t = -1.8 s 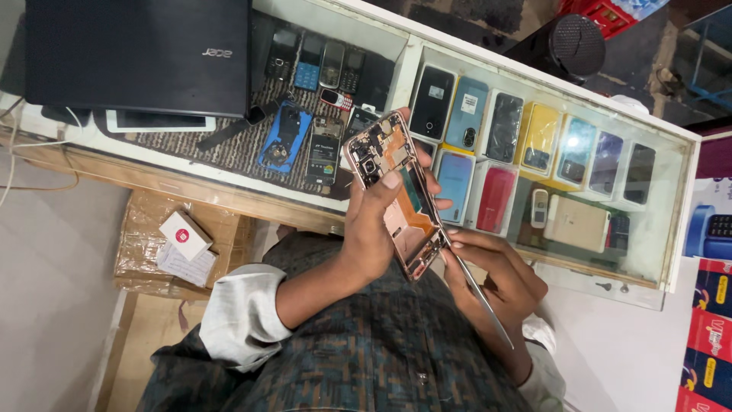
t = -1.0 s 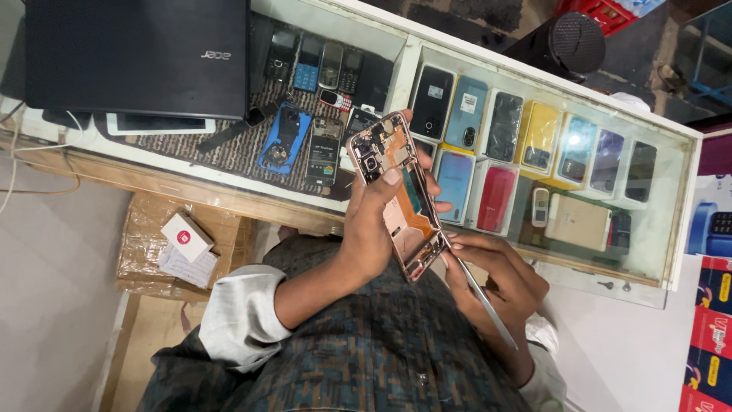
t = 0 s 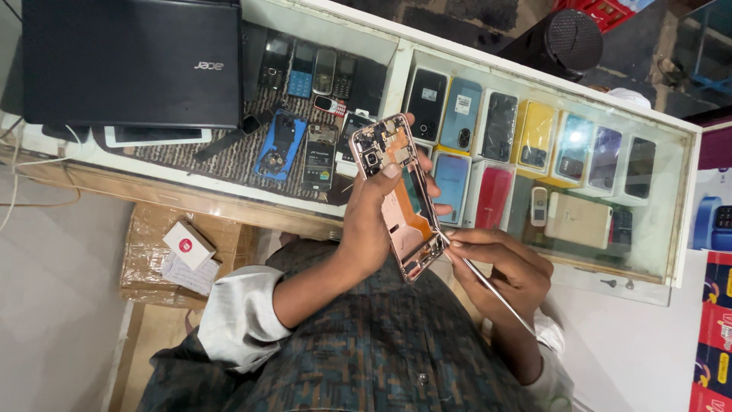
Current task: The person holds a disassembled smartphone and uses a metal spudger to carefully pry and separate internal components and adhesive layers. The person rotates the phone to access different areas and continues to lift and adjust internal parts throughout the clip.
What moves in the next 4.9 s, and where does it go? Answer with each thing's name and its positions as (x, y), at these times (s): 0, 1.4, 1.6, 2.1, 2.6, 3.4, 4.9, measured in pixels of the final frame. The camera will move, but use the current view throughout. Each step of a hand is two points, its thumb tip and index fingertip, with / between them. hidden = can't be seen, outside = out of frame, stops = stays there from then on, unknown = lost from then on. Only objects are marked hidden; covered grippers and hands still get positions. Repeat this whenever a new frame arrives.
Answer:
disassembled smartphone: (399, 197) (363, 366) (365, 375) (313, 372) (362, 376) (381, 218) outside
flat metal spudger: (491, 287) outside outside outside outside (468, 301) outside
left hand: (393, 162)/(405, 118) (354, 347)/(371, 282) (358, 361)/(371, 293) (306, 361)/(325, 282) (356, 364)/(369, 287) (375, 189)/(390, 153) outside
right hand: (447, 246)/(457, 240) (400, 393)/(410, 397) (405, 404)/(414, 407) (368, 397)/(380, 399) (410, 400)/(423, 403) (427, 256)/(440, 253) outside

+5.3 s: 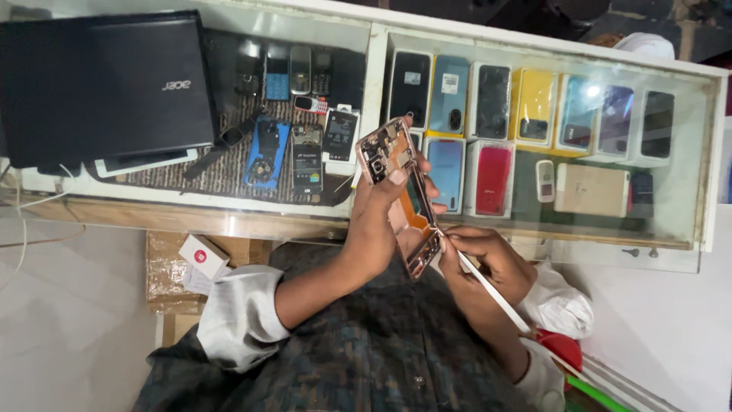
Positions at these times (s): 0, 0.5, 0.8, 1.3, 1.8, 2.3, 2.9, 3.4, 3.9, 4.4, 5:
disassembled smartphone: (399, 197) (406, 205) (391, 253) (356, 287) (338, 309) (364, 261) (343, 253) (332, 278) (289, 245) (264, 219) (284, 196)
flat metal spudger: (485, 283) (506, 220) (469, 227) (416, 258) (466, 333) hidden hidden hidden hidden hidden hidden
left hand: (403, 171)/(406, 126) (393, 166)/(423, 144) (373, 227)/(399, 213) (334, 271)/(352, 254) (330, 287)/(344, 274) (358, 242)/(367, 231) (334, 227)/(347, 218) (325, 257)/(338, 250) (261, 228)/(276, 203) (234, 196)/(251, 171) (254, 181)/(272, 157)
right hand: (444, 243)/(457, 236) (531, 204)/(493, 219) (455, 221)/(438, 238) (381, 282)/(382, 285) (422, 328)/(431, 333) outside/(446, 405) (389, 388)/(403, 367) (375, 262)/(373, 259) (325, 226)/(322, 217) (308, 202)/(305, 195) (324, 190)/(328, 194)

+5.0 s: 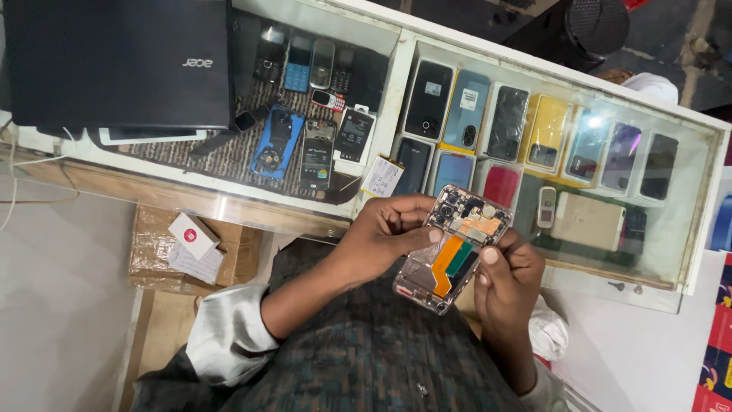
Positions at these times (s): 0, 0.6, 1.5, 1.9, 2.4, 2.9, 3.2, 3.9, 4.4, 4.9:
disassembled smartphone: (453, 250) (471, 235) (491, 240) (503, 236) (506, 242) (498, 244) (497, 247) (474, 254) (446, 319) (435, 345)
flat metal spudger: hidden hidden (549, 215) (565, 220) (574, 227) (568, 227) (564, 228) (640, 263) (603, 276) (569, 324)
left hand: (438, 236)/(453, 213) (457, 219)/(468, 196) (463, 235)/(482, 200) (468, 224)/(484, 197) (460, 217)/(479, 213) (457, 211)/(474, 223) (453, 213)/(473, 224) (451, 253)/(478, 214) (430, 313)/(472, 284) (427, 333)/(465, 308)
right hand: (490, 248)/(488, 249) (512, 218)/(505, 219) (525, 215)/(511, 211) (546, 218)/(532, 217) (555, 226)/(546, 237) (547, 228)/(539, 239) (544, 228)/(536, 235) (650, 255)/(601, 264) (609, 275)/(592, 265) (537, 321)/(532, 312)

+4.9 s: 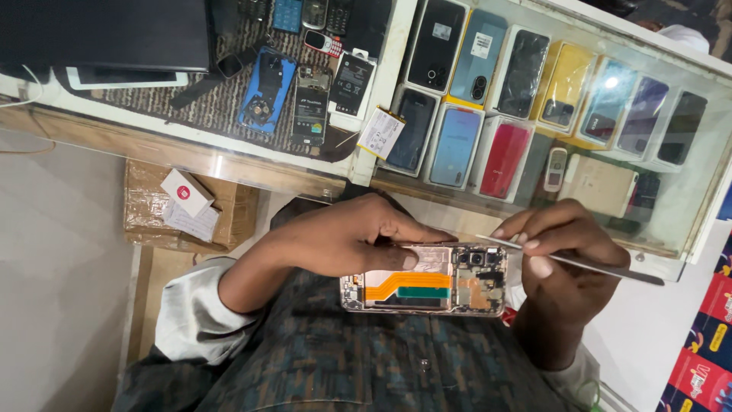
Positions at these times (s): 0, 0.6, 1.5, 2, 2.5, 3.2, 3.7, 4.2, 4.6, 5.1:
disassembled smartphone: (423, 279) (406, 298) (408, 305) (405, 307) (401, 305) (407, 311) (407, 318) (402, 312) (362, 223) (353, 180)
flat metal spudger: (572, 260) (550, 305) (549, 307) (545, 308) (534, 325) (531, 308) (540, 300) (545, 263) (488, 197) (446, 148)
left hand: (414, 267)/(458, 242) (397, 284)/(448, 259) (400, 285)/(448, 263) (396, 287)/(445, 263) (395, 290)/(444, 265) (392, 298)/(442, 275) (388, 300)/(439, 278) (383, 297)/(423, 275) (334, 221)/(359, 195) (327, 179)/(384, 148)
right hand: (537, 257)/(532, 248) (501, 285)/(504, 280) (500, 287)/(503, 287) (493, 291)/(499, 289) (472, 292)/(483, 290) (492, 296)/(497, 280) (509, 303)/(509, 277) (524, 257)/(527, 246) (448, 180)/(443, 199) (430, 139)/(441, 159)

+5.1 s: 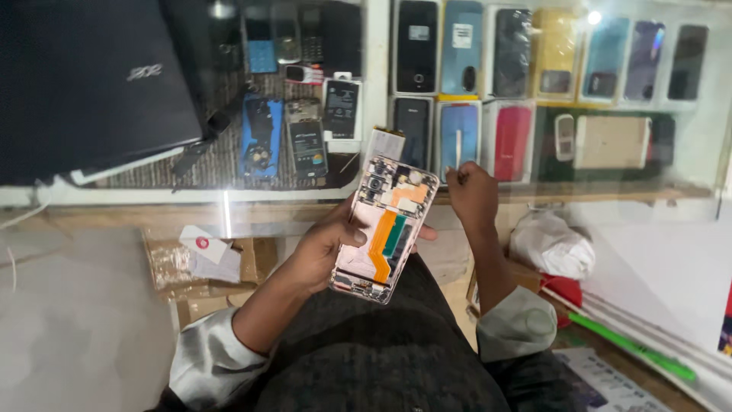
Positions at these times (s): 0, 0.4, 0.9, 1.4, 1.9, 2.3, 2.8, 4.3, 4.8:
disassembled smartphone: (384, 229) (411, 224) outside outside outside outside outside outside outside
flat metal spudger: (459, 158) (459, 131) outside outside outside outside hidden outside outside
left hand: (360, 237)/(405, 188) (383, 174)/(440, 189) (527, 381)/outside outside outside outside outside outside outside
right hand: (441, 154)/(455, 170) (457, 123)/(462, 138) outside outside outside outside outside outside outside

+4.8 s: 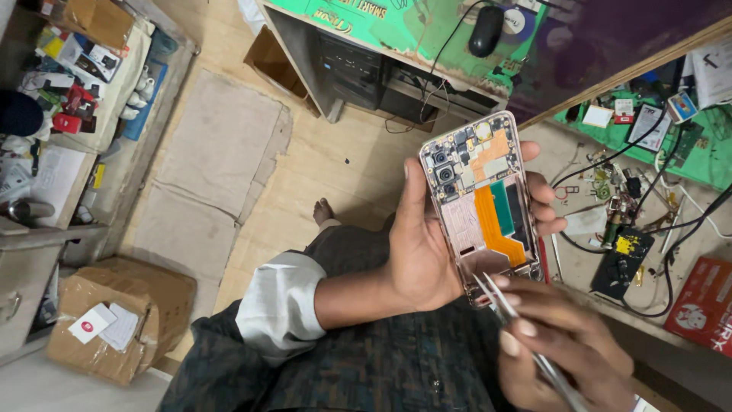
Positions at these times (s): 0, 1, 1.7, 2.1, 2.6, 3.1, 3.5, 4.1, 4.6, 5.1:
disassembled smartphone: (482, 208) (498, 237) (491, 217) (503, 216) (519, 221) (496, 213) (497, 218) (527, 218) (544, 226) (532, 211)
metal tweezers: (532, 343) (536, 363) (530, 345) (537, 340) (531, 335) (513, 328) (539, 341) (585, 334) (605, 334) (572, 331)
left hand: (401, 156)/(517, 169) (405, 218)/(536, 186) (405, 215)/(511, 176) (418, 199)/(532, 172) (434, 191)/(549, 188) (407, 192)/(525, 173) (408, 195)/(531, 182) (446, 179)/(561, 184) (471, 176)/(581, 191) (457, 179)/(561, 170)
right hand: (502, 325)/(524, 321) (502, 326)/(514, 317) (498, 312)/(510, 305) (506, 305)/(518, 302) (492, 296)/(508, 298) (481, 287)/(490, 288) (499, 295)/(518, 299) (538, 281)/(544, 287) (551, 278)/(570, 284) (528, 276)/(543, 281)

